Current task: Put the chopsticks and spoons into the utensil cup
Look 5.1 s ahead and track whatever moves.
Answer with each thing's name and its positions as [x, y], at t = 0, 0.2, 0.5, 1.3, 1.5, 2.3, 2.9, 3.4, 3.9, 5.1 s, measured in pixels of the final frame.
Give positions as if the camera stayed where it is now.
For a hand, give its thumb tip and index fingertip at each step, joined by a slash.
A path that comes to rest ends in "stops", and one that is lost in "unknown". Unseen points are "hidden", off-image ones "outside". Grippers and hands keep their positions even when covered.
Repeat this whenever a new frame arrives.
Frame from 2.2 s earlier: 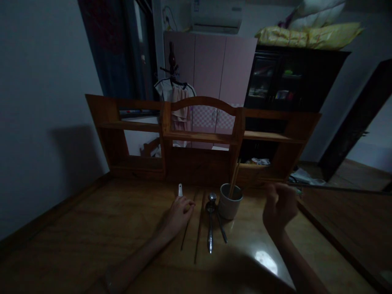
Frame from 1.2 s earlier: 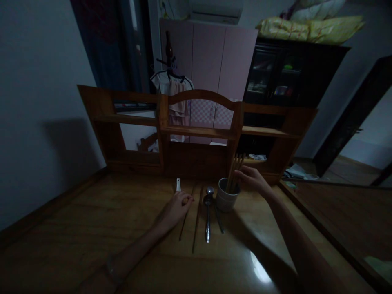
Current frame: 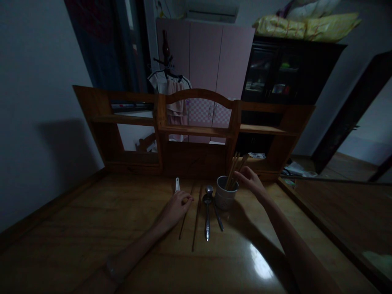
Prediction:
pair of dark brown chopsticks: [192, 215] [192, 215] [192, 215] [189, 214] [190, 213] [193, 211] [189, 208] [195, 182] [217, 198] [206, 194]
left hand: [191, 198]/[193, 201] [191, 197]/[193, 200] [189, 199]/[193, 199] [188, 206]/[189, 203] [192, 206]/[191, 203] [194, 210]/[196, 202] [192, 208]/[190, 210] [192, 195]/[195, 189] [204, 209]/[209, 206] [201, 210]/[205, 214]
right hand: [238, 171]/[240, 173] [281, 158]/[279, 153] [209, 217]/[204, 216] [198, 224]/[192, 217] [199, 224]/[192, 218] [204, 224]/[196, 204] [206, 212]/[201, 209] [207, 206]/[203, 198] [211, 205]/[205, 201] [207, 204]/[201, 194]

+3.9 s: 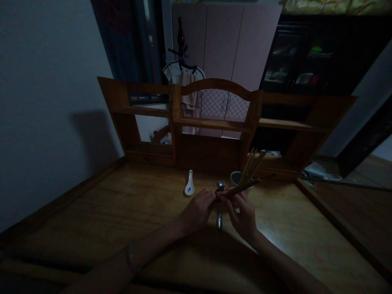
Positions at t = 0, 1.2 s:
pair of dark brown chopsticks: [232, 193] [220, 188]
left hand: [218, 203]/[223, 200] [214, 203]/[217, 207]
right hand: [225, 200]/[220, 195] [221, 198]/[215, 188]

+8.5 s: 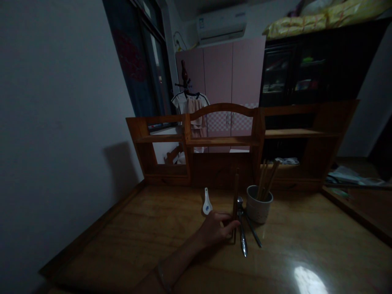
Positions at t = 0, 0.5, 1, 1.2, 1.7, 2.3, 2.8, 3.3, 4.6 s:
pair of dark brown chopsticks: [235, 205] [235, 206] [241, 204] [248, 209] [237, 212] [294, 165] [279, 185] stops
left hand: [238, 223]/[234, 230] [238, 223]/[235, 231] [240, 228]/[239, 231] [242, 233]/[241, 236] [240, 229]/[242, 232] [228, 209]/[235, 220] [230, 213]/[235, 224] [233, 215]/[235, 225] [228, 209]/[230, 216]

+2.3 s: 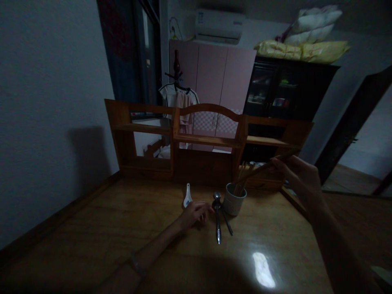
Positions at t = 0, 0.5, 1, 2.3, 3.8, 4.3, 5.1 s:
pair of dark brown chopsticks: [266, 167] [253, 183] stops
large metal spoon with wide handle: [217, 221] [217, 221] [217, 221] [217, 221] [218, 223] [215, 223] [210, 224]
left hand: [209, 203]/[214, 213] [211, 206]/[213, 216] [213, 208]/[213, 217] [209, 203]/[209, 209] [186, 204]/[192, 191] [187, 204]/[194, 195] [202, 206]/[206, 206]
right hand: [277, 161]/[274, 160] [254, 180]/[254, 184] [251, 183]/[252, 189] [278, 185]/[276, 178] [224, 221]/[218, 221] unknown

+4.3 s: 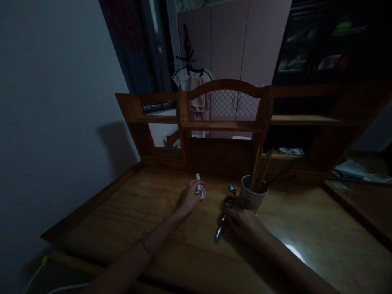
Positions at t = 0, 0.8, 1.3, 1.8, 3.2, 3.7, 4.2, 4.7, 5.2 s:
large metal spoon with wide handle: [227, 218] [221, 218] [220, 217] [217, 214] [210, 200] [215, 203] [231, 203] [264, 168] [252, 179]
long thin metal spoon: [236, 201] [236, 201] [236, 201] [236, 201] [226, 213] [228, 224] stops
left hand: [198, 195]/[206, 186] [212, 198]/[218, 199] [218, 204]/[227, 198] [215, 205]/[226, 199] [214, 195]/[211, 179] [218, 199]/[220, 192] [221, 203]/[228, 199] [219, 203]/[226, 204] [219, 204]/[226, 205]

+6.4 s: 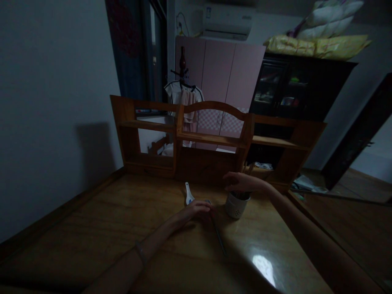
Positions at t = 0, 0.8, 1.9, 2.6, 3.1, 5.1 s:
white ceramic soup spoon: [189, 195] [192, 195] [212, 208] [239, 188] [235, 192] [233, 194]
left hand: [210, 209]/[216, 209] [193, 201]/[194, 190] [204, 197]/[211, 199] [192, 199]/[192, 198] [192, 197]/[193, 197] [193, 197]/[195, 199]
right hand: [227, 189]/[224, 179] [217, 227]/[209, 220] [220, 218]/[217, 219] [241, 186]/[242, 190] [237, 192]/[238, 197] [213, 203]/[211, 206]

